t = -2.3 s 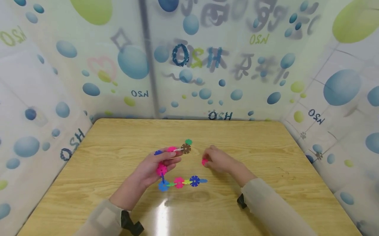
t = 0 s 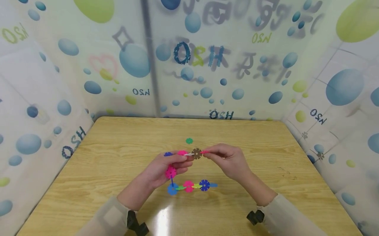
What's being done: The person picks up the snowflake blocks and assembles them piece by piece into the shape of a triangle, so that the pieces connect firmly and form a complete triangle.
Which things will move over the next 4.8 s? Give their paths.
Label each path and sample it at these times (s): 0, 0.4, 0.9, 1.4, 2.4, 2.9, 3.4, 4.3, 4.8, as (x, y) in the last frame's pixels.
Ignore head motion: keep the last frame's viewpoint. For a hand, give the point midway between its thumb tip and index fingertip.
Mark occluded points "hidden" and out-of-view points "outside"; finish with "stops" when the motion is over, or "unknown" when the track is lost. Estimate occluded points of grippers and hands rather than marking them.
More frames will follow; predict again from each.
multicolored snowflake block chain: (183, 172) (184, 172) (185, 172) (186, 169) (187, 159) (187, 161) (187, 162) (183, 163) (186, 165)
pink snowflake block: (205, 152) (206, 153) (206, 153) (206, 152) (195, 132) (197, 137) (202, 143) (201, 148) (204, 149)
left hand: (185, 157) (186, 158) (187, 157) (188, 155) (175, 139) (177, 144) (179, 147) (174, 145) (177, 148)

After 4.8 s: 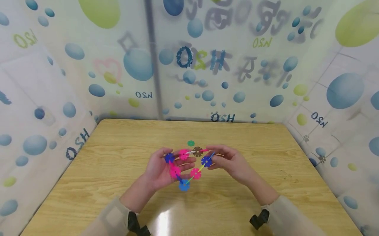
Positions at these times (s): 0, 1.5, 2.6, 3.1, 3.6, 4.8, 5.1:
multicolored snowflake block chain: (188, 167) (193, 171) (194, 169) (195, 168) (196, 173) (196, 168) (198, 162)
pink snowflake block: (205, 151) (207, 156) (200, 151) (200, 153) (198, 152) (195, 142) (194, 134)
left hand: (179, 149) (187, 160) (200, 152) (201, 156) (200, 153) (197, 145) (196, 136)
right hand: (205, 153) (207, 155) (202, 150) (200, 152) (197, 156) (201, 162) (195, 169)

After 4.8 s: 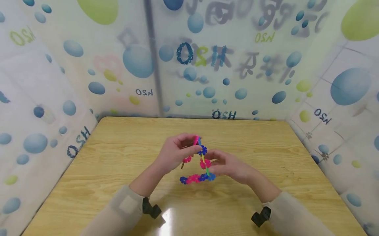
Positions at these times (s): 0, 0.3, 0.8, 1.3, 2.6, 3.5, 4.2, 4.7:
multicolored snowflake block chain: (197, 166) (198, 160) (199, 152) (201, 152) (207, 144) stops
pink snowflake block: (196, 140) (195, 132) (191, 124) (194, 124) (177, 125) (172, 130) (176, 126) (179, 123)
left hand: (198, 144) (197, 134) (193, 126) (196, 125) (180, 124) (179, 129) (195, 149) (194, 148)
right hand: (202, 160) (196, 167) (193, 165) (191, 165) (197, 161) (197, 159) stops

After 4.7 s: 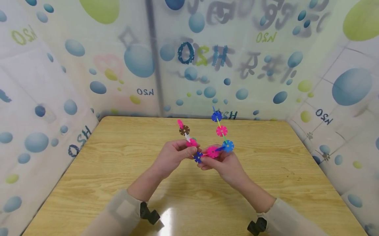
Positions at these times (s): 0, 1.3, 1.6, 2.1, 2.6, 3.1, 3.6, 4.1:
multicolored snowflake block chain: (207, 142) (211, 142) (210, 139) (208, 138) (209, 140) (210, 142) (205, 142) (201, 146)
left hand: (195, 147) (198, 147) (196, 142) (194, 140) (196, 143) (189, 128) (190, 129) (186, 121)

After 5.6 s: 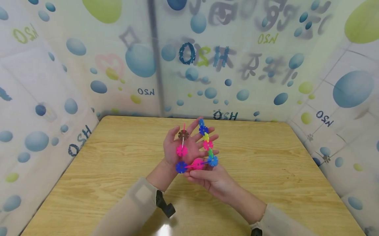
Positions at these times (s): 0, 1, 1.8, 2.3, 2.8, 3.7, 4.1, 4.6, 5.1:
multicolored snowflake block chain: (196, 151) (168, 155) (177, 174) (188, 189) (189, 188) (189, 187) (189, 188) (191, 190) (193, 191)
pink snowflake block: (184, 128) (163, 132) (184, 150) (198, 163) stops
green snowflake block: (194, 141) (194, 141) (205, 146) (213, 151) (209, 157) stops
left hand: (189, 121) (167, 129) (187, 145) (205, 165) (207, 164) (207, 162) (209, 163) (209, 168) (212, 168)
right hand: (187, 168) (197, 144) (203, 147) (210, 149) (206, 155) stops

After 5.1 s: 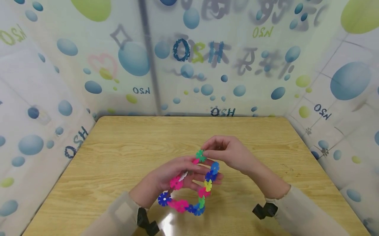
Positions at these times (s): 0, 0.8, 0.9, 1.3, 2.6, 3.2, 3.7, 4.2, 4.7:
multicolored snowflake block chain: (189, 190) (189, 183) (189, 183) (189, 178) (195, 170) (195, 170) (197, 166) (200, 167) (202, 162)
pink snowflake block: (196, 161) (194, 156) (194, 156) (190, 150) (193, 147) (190, 145) (193, 143) (196, 141) (200, 138)
green snowflake block: (201, 155) (198, 151) (198, 152) (194, 145) (198, 139) (194, 137) (196, 135) (196, 137) (203, 130)
left hand: (208, 166) (203, 160) (203, 159) (201, 153) (198, 135) (192, 135) (196, 134) (196, 135) (197, 130)
right hand: (200, 152) (197, 149) (197, 149) (203, 135) (201, 147) (197, 152) (197, 150) (197, 149) (204, 140)

